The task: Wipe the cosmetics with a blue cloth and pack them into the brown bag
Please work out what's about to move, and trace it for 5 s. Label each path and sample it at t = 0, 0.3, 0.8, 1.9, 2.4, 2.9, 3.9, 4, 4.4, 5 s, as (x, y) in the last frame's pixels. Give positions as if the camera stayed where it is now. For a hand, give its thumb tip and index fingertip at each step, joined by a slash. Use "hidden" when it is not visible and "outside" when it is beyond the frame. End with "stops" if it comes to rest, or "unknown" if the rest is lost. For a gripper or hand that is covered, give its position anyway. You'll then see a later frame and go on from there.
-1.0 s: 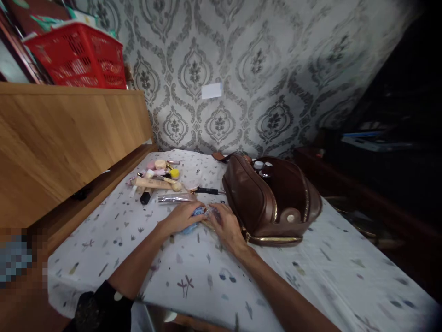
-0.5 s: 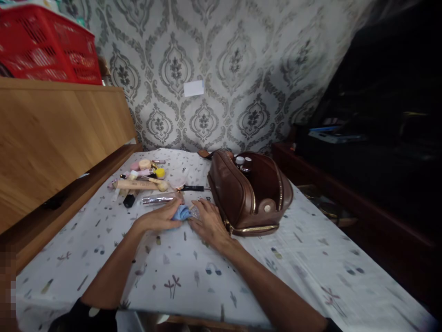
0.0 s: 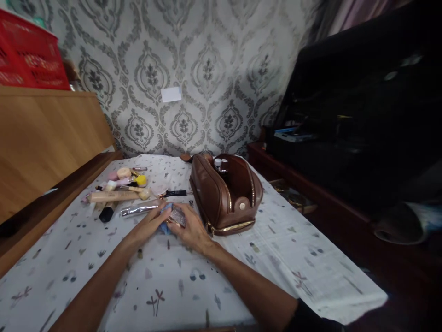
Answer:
blue cloth: (165, 219) (167, 217) (161, 216) (163, 208) (157, 213) (158, 217) (164, 210) (161, 213) stops
square gold and black compact: (177, 218) (180, 216) (174, 217) (177, 214) (173, 213) (169, 221) (170, 218) (171, 216) (171, 209) (175, 203)
left hand: (170, 208)/(174, 203) (175, 213)/(178, 206) (168, 205)/(170, 204) (171, 211)/(171, 194) (163, 202)/(166, 196) (163, 202)/(169, 199) (163, 204)/(168, 200) (161, 203)/(167, 201) (158, 199)/(161, 197) (170, 208)/(169, 195)
right hand: (168, 224)/(170, 205) (170, 219)/(173, 203) (171, 232)/(168, 203) (174, 226)/(173, 205) (176, 222)/(173, 208) (172, 218)/(174, 216) (176, 211)/(174, 208) (177, 210)/(176, 206) (177, 208)/(178, 204) (175, 210)/(187, 196)

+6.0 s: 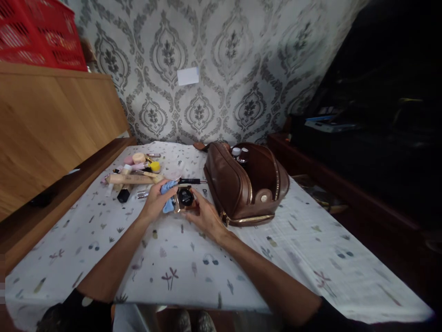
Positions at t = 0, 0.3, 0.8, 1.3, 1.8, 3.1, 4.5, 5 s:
blue cloth: (168, 196) (170, 196) (178, 192) (183, 197) (190, 195) (177, 190) (191, 214) (173, 209)
square gold and black compact: (185, 198) (186, 199) (190, 199) (192, 204) (197, 204) (193, 198) (195, 205) (190, 196)
left hand: (179, 186)/(177, 186) (180, 187)/(180, 185) (188, 199)/(186, 179) (190, 198)/(193, 188) (186, 200)/(195, 183) (176, 188)/(181, 179) (184, 209)/(192, 215) (182, 187)/(183, 186)
right hand: (184, 214)/(188, 188) (183, 212)/(186, 194) (184, 207)/(189, 197) (185, 207)/(190, 192) (188, 208)/(196, 188) (181, 209)/(192, 190) (187, 219)/(192, 186) (185, 207)/(195, 185)

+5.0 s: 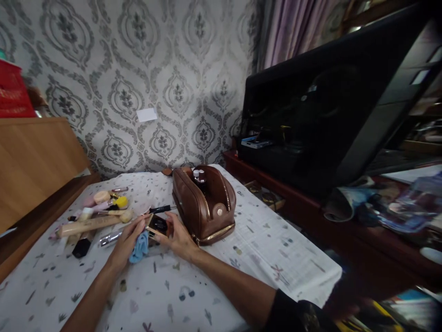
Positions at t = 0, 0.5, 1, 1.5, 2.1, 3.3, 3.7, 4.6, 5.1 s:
blue cloth: (140, 246) (148, 240) (156, 233) (181, 197) (191, 221) (190, 222) (190, 222) (148, 218) (150, 215)
square gold and black compact: (158, 226) (156, 229) (167, 230) (195, 215) (203, 185) (205, 194) (204, 192) (209, 190) (209, 190)
round clear pink powder jar: (141, 209) hidden hidden hidden hidden hidden hidden (142, 207) (150, 205)
right hand: (154, 239)/(162, 213) (156, 247)/(155, 227) (171, 239)/(163, 221) (207, 216)/(200, 192) (210, 186)/(202, 179) (207, 190)/(204, 182) (203, 185)/(201, 180) (162, 234)/(158, 237) (163, 229)/(162, 224)

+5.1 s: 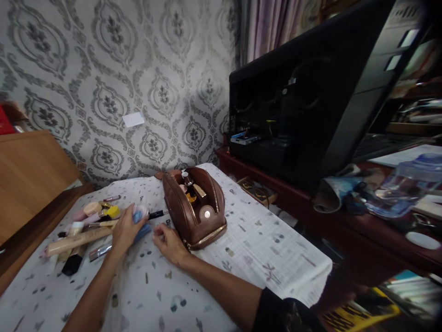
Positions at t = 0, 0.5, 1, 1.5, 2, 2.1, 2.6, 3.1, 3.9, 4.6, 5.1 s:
blue cloth: (141, 224) (141, 245) (150, 236) (150, 235) (142, 245) (141, 246) (139, 239) (136, 243) (134, 246) (135, 245) (135, 241)
round clear pink powder jar: (141, 213) (154, 234) (156, 239) (153, 241) (148, 250) (148, 251) (153, 234) (151, 233) (145, 249) stops
left hand: (144, 216)/(134, 205) (140, 225)/(144, 228) (146, 234)/(152, 229) (146, 234)/(152, 228) (140, 234)/(146, 228) (140, 233)/(145, 229) (144, 231)/(146, 224) (146, 236)/(145, 230) (134, 227)/(138, 233) (137, 227)/(143, 231) (132, 228)/(143, 229)
right hand: (153, 237)/(151, 233) (147, 244)/(153, 225) (149, 252)/(150, 225) (148, 256)/(149, 224) (146, 266)/(144, 231) (145, 267)/(144, 232) (145, 246)/(155, 224) (146, 238)/(152, 225) (135, 270)/(139, 239) (142, 237)/(139, 237) (143, 237)/(144, 232)

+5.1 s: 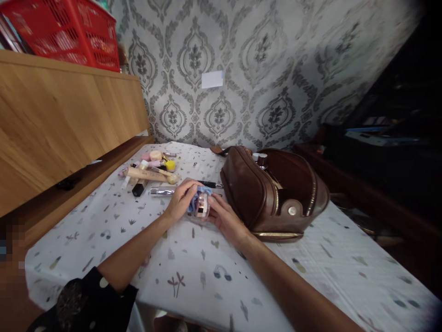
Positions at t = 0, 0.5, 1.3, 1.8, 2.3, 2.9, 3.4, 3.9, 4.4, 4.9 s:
round clear pink powder jar: (202, 206) (207, 200) (206, 204) (208, 201) stops
left hand: (198, 184)/(204, 190) (211, 211)/(210, 185) (210, 202)/(208, 190) (212, 212)/(209, 187) (214, 210)/(209, 189) (208, 198)/(206, 187) (210, 208)/(207, 187) (210, 200)/(209, 189) (210, 209)/(209, 184) (210, 208)/(209, 186)

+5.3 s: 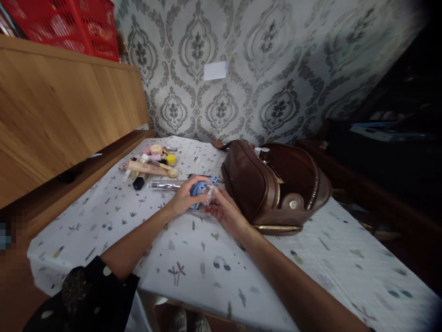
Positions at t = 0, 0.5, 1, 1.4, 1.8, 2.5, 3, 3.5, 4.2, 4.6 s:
round clear pink powder jar: (209, 195) (210, 193) (211, 195) (210, 195) (206, 194) (213, 196) (213, 196) (213, 188) stops
left hand: (211, 195)/(210, 183) (211, 202)/(211, 179) (212, 206)/(213, 179) (213, 203)/(212, 180) (206, 188)/(208, 186) (213, 206)/(214, 182) (214, 199)/(218, 184) (212, 192)/(209, 178) (208, 191)/(206, 178) unknown
right hand: (210, 187)/(211, 190) (214, 184)/(209, 191) (215, 184)/(207, 193) (213, 186)/(208, 189) (206, 195)/(210, 179) (217, 182)/(206, 198) (219, 181)/(207, 197) (214, 187)/(215, 185) stops

